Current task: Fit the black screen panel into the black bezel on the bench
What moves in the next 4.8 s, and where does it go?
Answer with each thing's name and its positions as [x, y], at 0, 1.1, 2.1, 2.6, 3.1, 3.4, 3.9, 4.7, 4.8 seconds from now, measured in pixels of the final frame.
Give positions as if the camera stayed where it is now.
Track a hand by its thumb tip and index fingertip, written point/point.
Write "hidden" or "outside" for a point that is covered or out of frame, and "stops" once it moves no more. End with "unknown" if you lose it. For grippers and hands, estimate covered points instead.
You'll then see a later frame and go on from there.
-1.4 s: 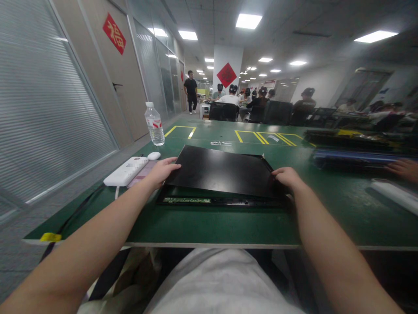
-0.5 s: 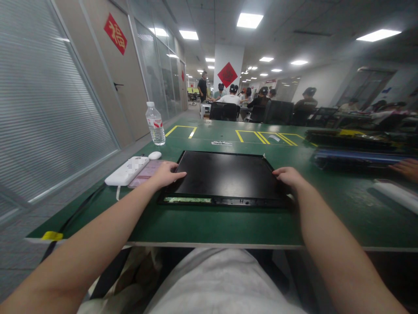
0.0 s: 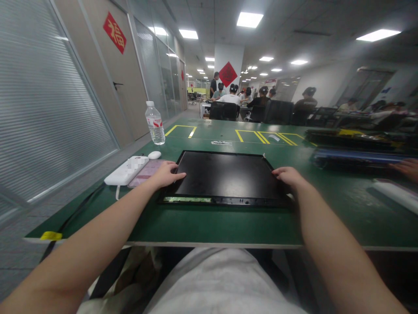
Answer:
left hand: [186, 174]/[181, 170] [188, 176]/[183, 169] [184, 194]/[194, 176] [185, 193]/[196, 175] [186, 191]/[193, 175] [183, 175]/[185, 169] [171, 176]/[184, 169] [172, 178]/[184, 175] [172, 178]/[185, 175]

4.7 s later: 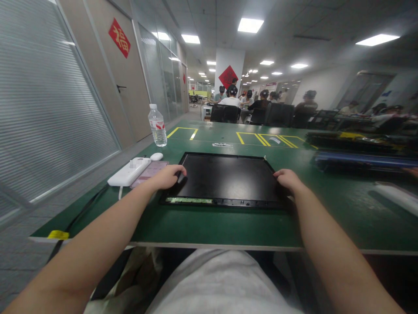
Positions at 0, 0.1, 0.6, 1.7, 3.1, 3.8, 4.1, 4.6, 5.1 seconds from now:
left hand: [173, 179]/[185, 177] [174, 179]/[186, 177] [173, 179]/[186, 176] [186, 182]/[189, 173] [189, 181]/[191, 176] [175, 177]/[186, 174] stops

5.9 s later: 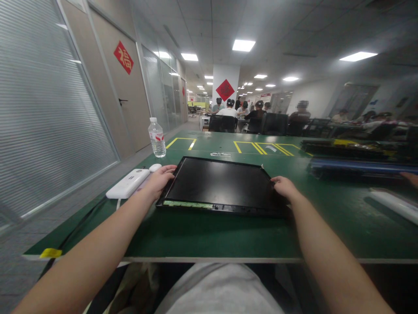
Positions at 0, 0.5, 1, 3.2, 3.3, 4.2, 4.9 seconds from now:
black screen panel: [223, 181] [222, 180] [222, 182] hidden hidden [292, 171] [287, 171]
left hand: [175, 179]/[176, 168] [180, 176]/[176, 166] [182, 179]/[184, 175] [176, 163]/[182, 167] [183, 170]/[184, 171] [188, 191]/[189, 186] [188, 191]/[189, 186]

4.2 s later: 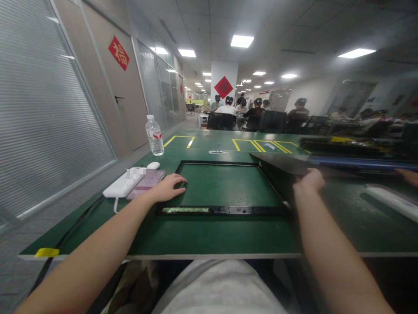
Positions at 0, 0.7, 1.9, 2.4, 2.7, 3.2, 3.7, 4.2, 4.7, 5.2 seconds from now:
black screen panel: [291, 168] [285, 168] [281, 166] [286, 163] [270, 160] [238, 156] [224, 163] [212, 167] [216, 173] [216, 174]
left hand: [187, 189]/[188, 184] [187, 189]/[188, 184] [187, 189]/[188, 185] [188, 188]/[188, 183] [183, 173]/[183, 167] [166, 157]/[176, 161] [169, 160]/[176, 157] [168, 163]/[169, 152] [175, 169]/[173, 159] [178, 172]/[175, 163]
right hand: [306, 170]/[312, 168] [296, 175]/[303, 172] [292, 174]/[298, 174] [295, 169]/[300, 167] unknown

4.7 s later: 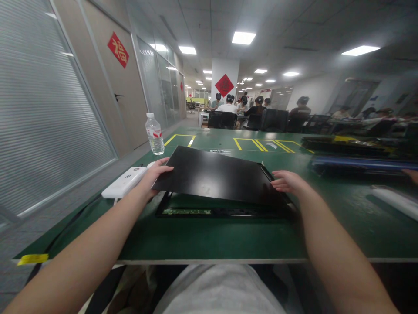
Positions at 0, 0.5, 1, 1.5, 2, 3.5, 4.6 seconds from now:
black screen panel: [217, 174] [217, 175] [220, 178] [222, 180] stops
left hand: [175, 169]/[173, 159] [179, 172]/[175, 162] [181, 174]/[177, 165] [183, 177]/[179, 168] [184, 178]/[181, 168] [184, 179]/[184, 172] [183, 179]/[185, 172]

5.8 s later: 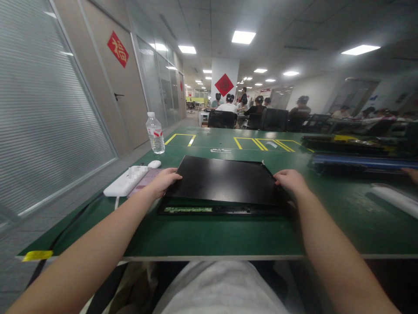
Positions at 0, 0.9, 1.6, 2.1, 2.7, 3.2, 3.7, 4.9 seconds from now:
left hand: [184, 179]/[187, 172] [184, 177]/[186, 171] [184, 178]/[186, 172] [183, 177]/[185, 171] [184, 175]/[184, 169] [183, 179]/[184, 176] [183, 182]/[182, 180] [182, 183]/[181, 180]
right hand: [276, 178]/[273, 178] [276, 186]/[270, 183] stops

